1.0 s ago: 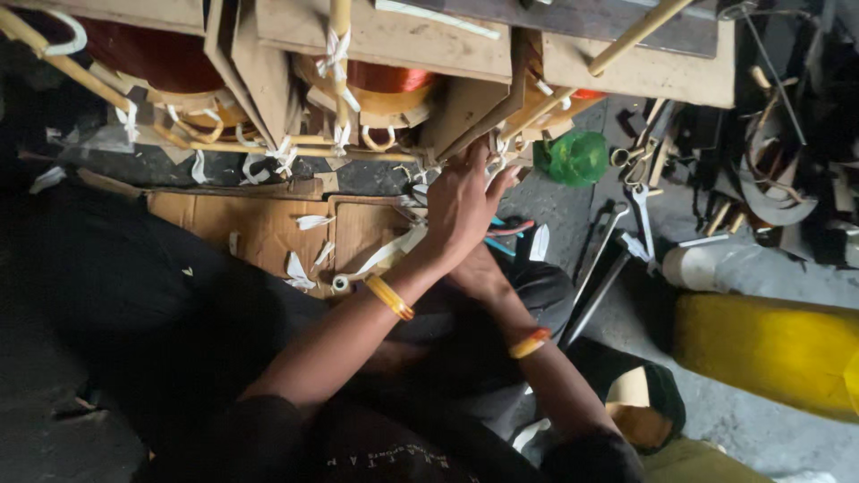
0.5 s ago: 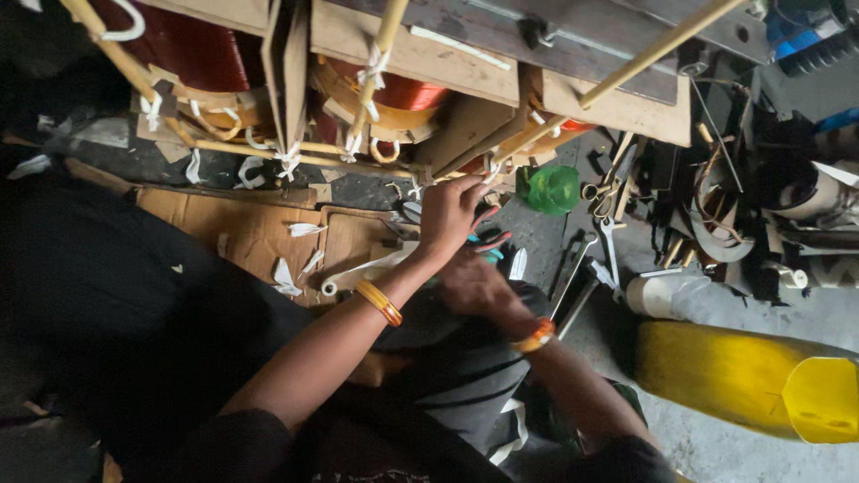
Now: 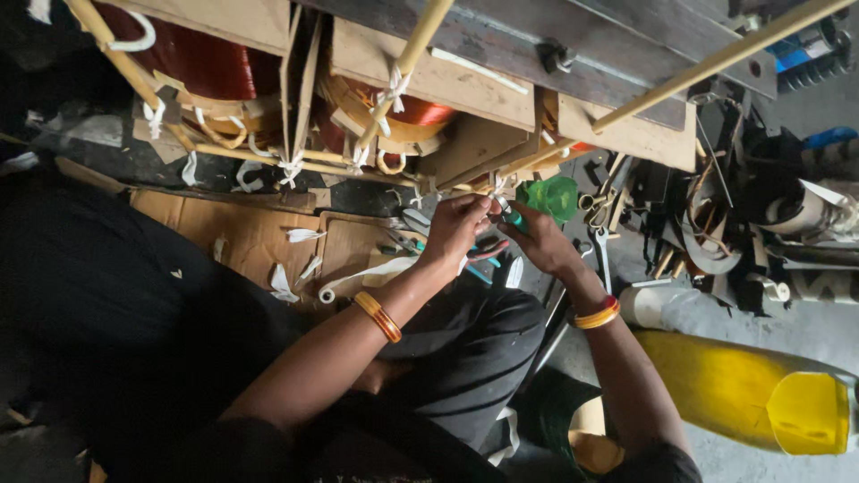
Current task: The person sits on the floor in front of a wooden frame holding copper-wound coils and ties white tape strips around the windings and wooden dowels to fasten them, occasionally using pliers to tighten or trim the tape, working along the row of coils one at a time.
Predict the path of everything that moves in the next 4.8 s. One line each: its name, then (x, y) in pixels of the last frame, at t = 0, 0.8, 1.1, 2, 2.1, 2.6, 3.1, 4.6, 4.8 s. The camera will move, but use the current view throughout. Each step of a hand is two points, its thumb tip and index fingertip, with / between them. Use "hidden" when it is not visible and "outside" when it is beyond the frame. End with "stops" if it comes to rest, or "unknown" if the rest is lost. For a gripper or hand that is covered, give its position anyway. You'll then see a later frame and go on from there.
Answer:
white cloth tape strip: (383, 270) (363, 275) (464, 245) (510, 263) (484, 267) (492, 275) (566, 143) (542, 184) (567, 155)
teal-handled cutting pliers: (510, 217) (474, 253) (476, 269) stops
left hand: (488, 202)/(494, 207) (422, 218)/(430, 229) (460, 217)/(476, 209) (581, 91)/(613, 72) (571, 86)/(575, 79) (534, 196)/(535, 166) (527, 144)/(523, 122) (553, 158)/(550, 166) (565, 165)/(560, 166)
right hand: (504, 229)/(505, 205) (466, 265)/(475, 238) (493, 266)/(478, 259) (602, 111)/(607, 90) (599, 114)/(604, 91) (555, 169)/(560, 173) (550, 143)/(567, 132) (575, 144)/(560, 156) (605, 156)/(584, 163)

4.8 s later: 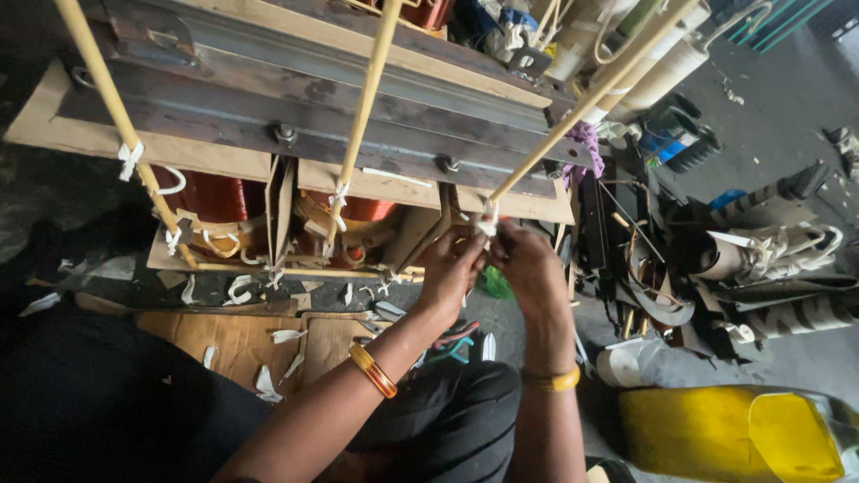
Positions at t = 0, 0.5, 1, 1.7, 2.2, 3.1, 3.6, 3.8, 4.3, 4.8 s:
white cloth tape strip: (483, 232) (487, 228) (498, 224) (480, 270) (475, 242) (494, 268) (482, 232) (409, 325) (377, 339) (363, 345)
teal-handled cutting pliers: (435, 335) (435, 335) (435, 335) (435, 335) (435, 335) (435, 335) (435, 335) (451, 330) (490, 318) (499, 309)
left hand: (485, 239)/(482, 241) (471, 251)/(483, 229) (455, 251)/(458, 237) (474, 228)/(478, 218) (464, 233)/(484, 200) (465, 260)/(469, 240) (499, 224)/(500, 236) (488, 231)/(497, 229) (489, 234)/(502, 233) (490, 236)/(500, 251)
right hand: (508, 227)/(496, 235) (514, 233)/(500, 247) (532, 207)/(513, 219) (493, 240)/(486, 229) (489, 241)/(488, 230) (519, 203)/(525, 200) (440, 344)/(427, 320) (430, 343)/(420, 320) (487, 338)/(476, 327) (500, 321)/(497, 326)

